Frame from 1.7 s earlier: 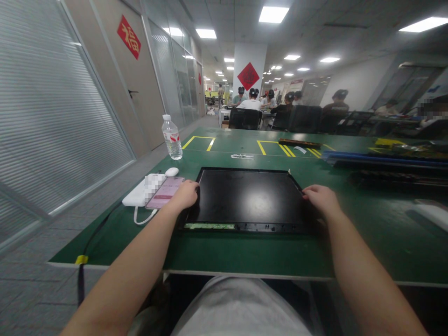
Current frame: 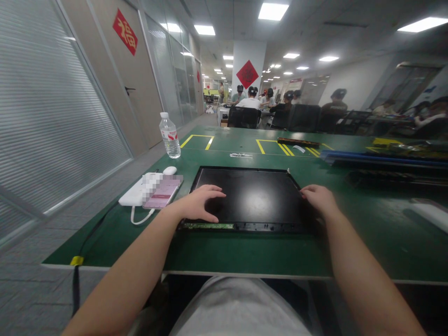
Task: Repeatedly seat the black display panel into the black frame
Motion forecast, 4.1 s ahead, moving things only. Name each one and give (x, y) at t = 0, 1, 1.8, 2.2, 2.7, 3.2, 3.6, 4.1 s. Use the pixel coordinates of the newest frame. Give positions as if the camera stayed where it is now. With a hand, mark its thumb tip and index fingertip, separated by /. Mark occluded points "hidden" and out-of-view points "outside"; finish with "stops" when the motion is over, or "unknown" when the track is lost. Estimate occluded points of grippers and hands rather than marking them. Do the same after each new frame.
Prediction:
left hand: (216, 221)/(226, 197) (216, 216)/(228, 201) (204, 190)/(210, 182) (194, 192)/(202, 182) (193, 193)/(201, 183) (195, 187)/(199, 174) (201, 188)/(198, 176) (203, 188)/(203, 177)

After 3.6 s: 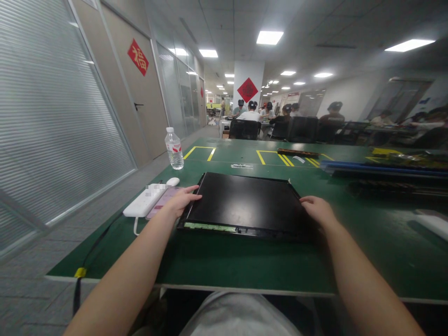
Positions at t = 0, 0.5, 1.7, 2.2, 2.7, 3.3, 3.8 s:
black display panel: (249, 201) (248, 201) (246, 199) (247, 195) (247, 189) (257, 190) hidden
left hand: (202, 199)/(201, 187) (205, 198)/(205, 188) (204, 195)/(206, 183) (204, 192)/(208, 177) (196, 183)/(200, 171) (197, 183)/(201, 180) (206, 204)/(206, 189)
right hand: (304, 204)/(299, 202) (304, 204)/(298, 202) (300, 205)/(297, 200) (301, 202)/(301, 199) (304, 194)/(299, 190) (315, 194)/(313, 195) unknown

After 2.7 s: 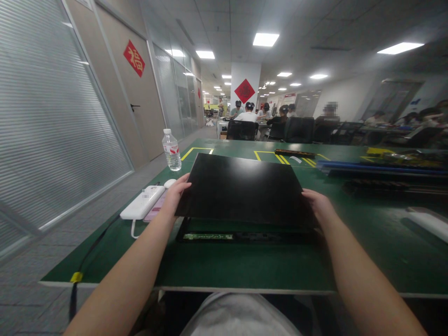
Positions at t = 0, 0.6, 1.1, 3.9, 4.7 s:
black display panel: (245, 189) (254, 190) hidden hidden hidden
left hand: (194, 185)/(198, 173) (195, 184)/(199, 181) (205, 205)/(205, 190) (195, 208)/(206, 203) (201, 192)/(203, 188)
right hand: (301, 194)/(296, 190) (311, 193)/(309, 194) unknown

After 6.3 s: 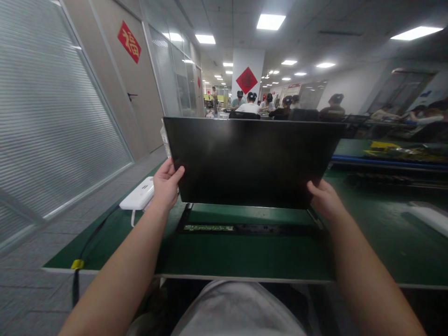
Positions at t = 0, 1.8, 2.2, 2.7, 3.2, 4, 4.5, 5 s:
black display panel: (249, 162) (250, 186) (249, 187) stops
left hand: (188, 168)/(180, 154) (205, 185)/(202, 171) (205, 186)/(201, 171) (205, 187)/(202, 173) (208, 191)/(205, 177) (207, 191)/(202, 176) stops
right hand: (305, 183)/(303, 177) (297, 190)/(293, 187) (296, 193)/(294, 190) stops

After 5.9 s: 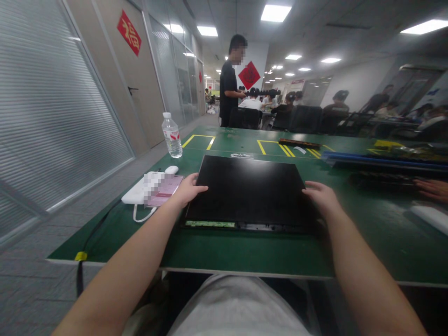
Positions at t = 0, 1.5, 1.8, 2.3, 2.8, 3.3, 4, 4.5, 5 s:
right hand: (301, 191)/(303, 182) (302, 184)/(301, 184) (303, 184)/(301, 184) (301, 185)/(301, 186) (301, 186)/(299, 186) (299, 186)/(297, 186) (299, 190)/(297, 189) stops

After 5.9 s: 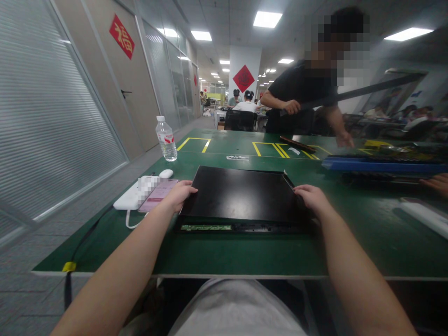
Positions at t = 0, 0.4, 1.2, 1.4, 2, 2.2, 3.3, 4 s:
left hand: (202, 190)/(198, 183) (199, 192)/(197, 184) (200, 188)/(197, 179) (200, 188)/(197, 180) (200, 190)/(198, 184) (199, 192)/(199, 188) (193, 191)/(199, 193) (189, 194)/(197, 191)

